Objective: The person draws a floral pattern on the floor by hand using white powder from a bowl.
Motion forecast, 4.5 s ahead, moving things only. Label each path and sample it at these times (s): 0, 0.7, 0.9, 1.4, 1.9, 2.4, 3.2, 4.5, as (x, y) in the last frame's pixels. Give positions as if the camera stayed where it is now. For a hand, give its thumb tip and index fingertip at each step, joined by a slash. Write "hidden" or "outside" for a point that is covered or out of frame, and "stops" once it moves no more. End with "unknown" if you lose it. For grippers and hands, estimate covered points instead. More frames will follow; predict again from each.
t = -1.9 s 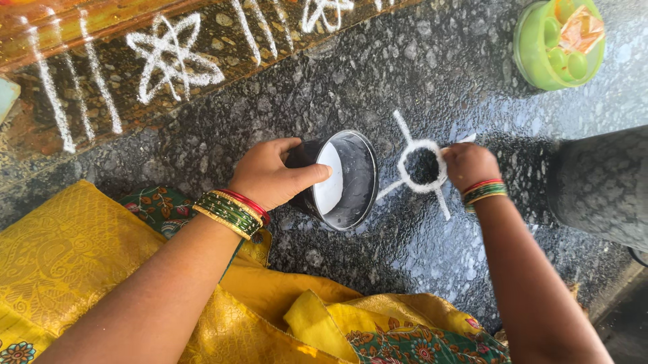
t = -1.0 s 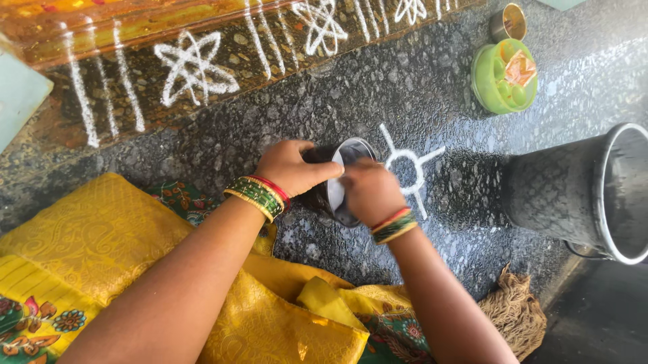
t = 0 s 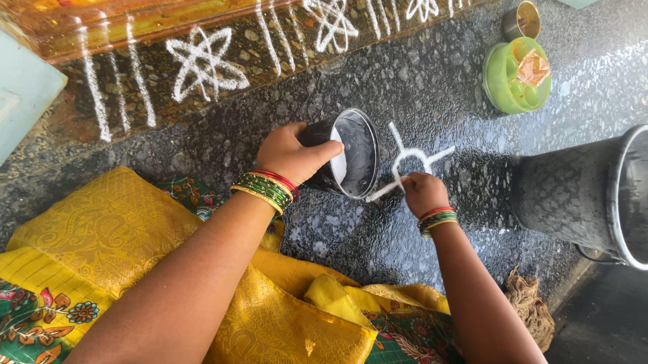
steel bowl of white powder: (342, 154) (339, 178) (340, 173) (322, 122) (323, 114) (324, 128) (326, 142) (329, 135)
left hand: (338, 149)/(320, 142) (343, 172)/(318, 149) (342, 168)/(319, 150) (319, 123)/(302, 119) (316, 113)/(304, 114) (324, 126)/(304, 120) (327, 139)/(305, 128) (328, 131)/(304, 121)
right hand: (405, 179)/(409, 187) (330, 172)/(325, 157) (345, 168)/(338, 155) (425, 155)/(423, 159) (417, 118)/(422, 128) (390, 92)/(389, 114) (365, 149)/(364, 146) (376, 116)/(365, 118)

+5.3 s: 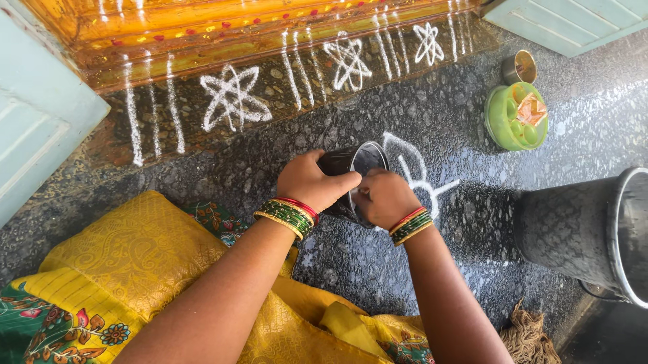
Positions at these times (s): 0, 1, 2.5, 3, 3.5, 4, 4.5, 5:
steel bowl of white powder: (352, 182) (345, 164) (348, 169) (349, 165) (351, 163) (352, 178) (355, 197) (351, 179)
left hand: (355, 179)/(333, 169) (343, 164)/(326, 155) (346, 168)/(329, 158) (345, 165)/(330, 154) (347, 163)/(330, 153) (350, 177)/(331, 167) (356, 192)/(339, 184) (350, 178)/(333, 169)
right hand: (356, 196)/(359, 194) (402, 197)/(406, 204) (390, 164)/(386, 164) (430, 173)/(431, 180) (388, 124)/(395, 137) (351, 196)/(356, 198) (352, 204)/(361, 204) (389, 184)/(387, 184)

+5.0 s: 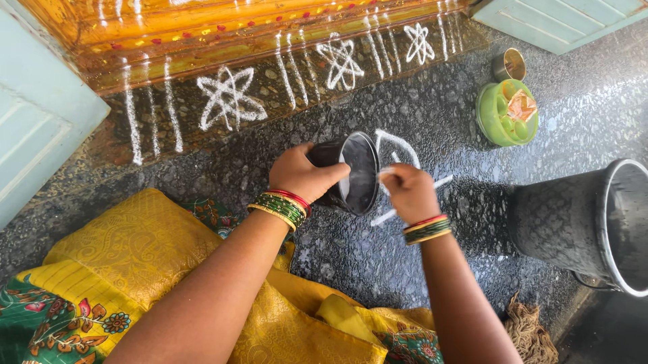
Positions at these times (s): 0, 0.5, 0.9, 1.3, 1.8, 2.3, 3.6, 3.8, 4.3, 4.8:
steel bowl of white powder: (345, 173) (344, 155) (343, 154) (339, 155) (348, 167) (349, 174) (347, 164) (348, 165) (347, 160) (351, 168)
left hand: (345, 171)/(328, 164) (339, 156)/(325, 149) (337, 154)/(324, 148) (336, 154)/(322, 149) (343, 164)/(328, 157) (347, 170)/(333, 162) (344, 162)/(332, 158) (345, 161)/(331, 157) (344, 157)/(330, 155) (345, 163)/(330, 155)
right hand: (384, 178)/(382, 178) (406, 196)/(411, 204) (379, 202)/(371, 202) (336, 244)/(337, 241) (380, 167)/(378, 173) (357, 174)/(357, 169) (417, 214)/(420, 219) (406, 224)/(410, 232) (336, 235)/(343, 242) (389, 182)/(391, 189)

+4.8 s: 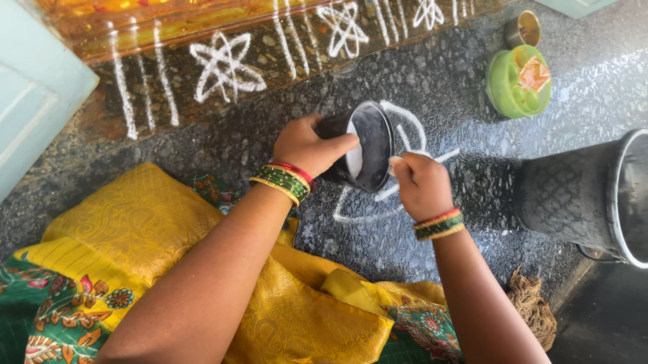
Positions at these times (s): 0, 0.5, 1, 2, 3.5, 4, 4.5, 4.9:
steel bowl of white powder: (357, 147) (369, 166) (352, 144) (359, 142) (359, 159) (362, 155) (367, 162) (372, 181)
left hand: (352, 140)/(336, 133) (366, 160)/(354, 150) (351, 140)/(336, 132) (357, 139)/(339, 133) (354, 153)/(339, 148) (357, 149)/(342, 146) (361, 155)/(346, 151) (369, 171)/(355, 161)
right hand: (397, 162)/(399, 169) (359, 152)/(354, 142) (395, 198)/(393, 200) (416, 197)/(422, 209) (423, 199)/(421, 201) (429, 231)/(433, 240) (454, 231)/(455, 243) (369, 183)/(372, 181)

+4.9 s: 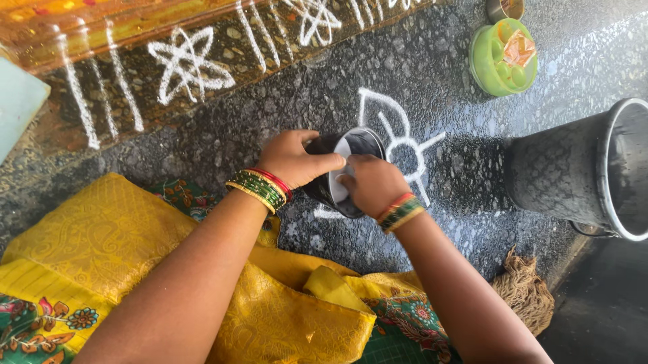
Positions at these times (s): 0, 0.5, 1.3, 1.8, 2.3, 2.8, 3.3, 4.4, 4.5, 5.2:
left hand: (338, 162)/(326, 152) (335, 152)/(321, 139) (335, 153)/(324, 143) (329, 153)/(316, 144) (335, 165)/(324, 159) (335, 166)/(326, 159) (331, 155)/(321, 148) (336, 152)/(325, 137) (336, 153)/(325, 141) (330, 153)/(321, 141)
right hand: (343, 174)/(348, 171) (387, 152)/(388, 152) (445, 175)/(448, 185) (437, 212)/(443, 223) (346, 185)/(355, 178) (363, 166)/(365, 164) (430, 162)/(434, 163) (450, 119)/(446, 121) (419, 131)/(411, 133) (368, 149)/(367, 148)

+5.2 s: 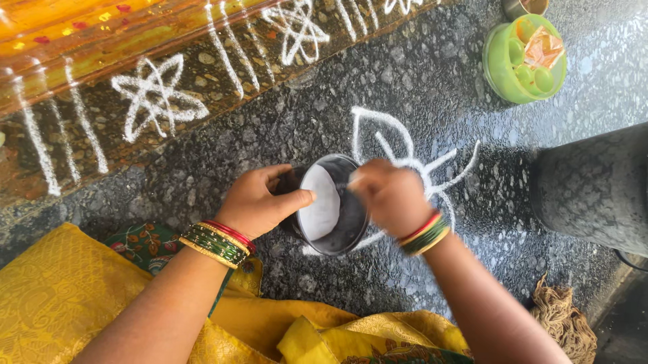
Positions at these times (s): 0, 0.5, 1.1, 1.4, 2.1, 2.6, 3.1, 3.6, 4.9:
steel bowl of white powder: (324, 204) (327, 199) (331, 198) (330, 198) (321, 204) (317, 193) stops
left hand: (310, 198)/(305, 180) (309, 193)/(294, 169) (314, 193)/(294, 164) (314, 193)/(294, 163) (312, 198)/(303, 188) (309, 189)/(296, 179) (307, 189)/(294, 182) stops
right hand: (359, 186)/(358, 185) (419, 148)/(421, 150) (495, 129)/(500, 141) (415, 156)/(406, 155) (361, 195)/(356, 192) (418, 188)/(416, 192) (413, 187)/(412, 193) (418, 189)/(416, 195) (417, 185)/(416, 197)

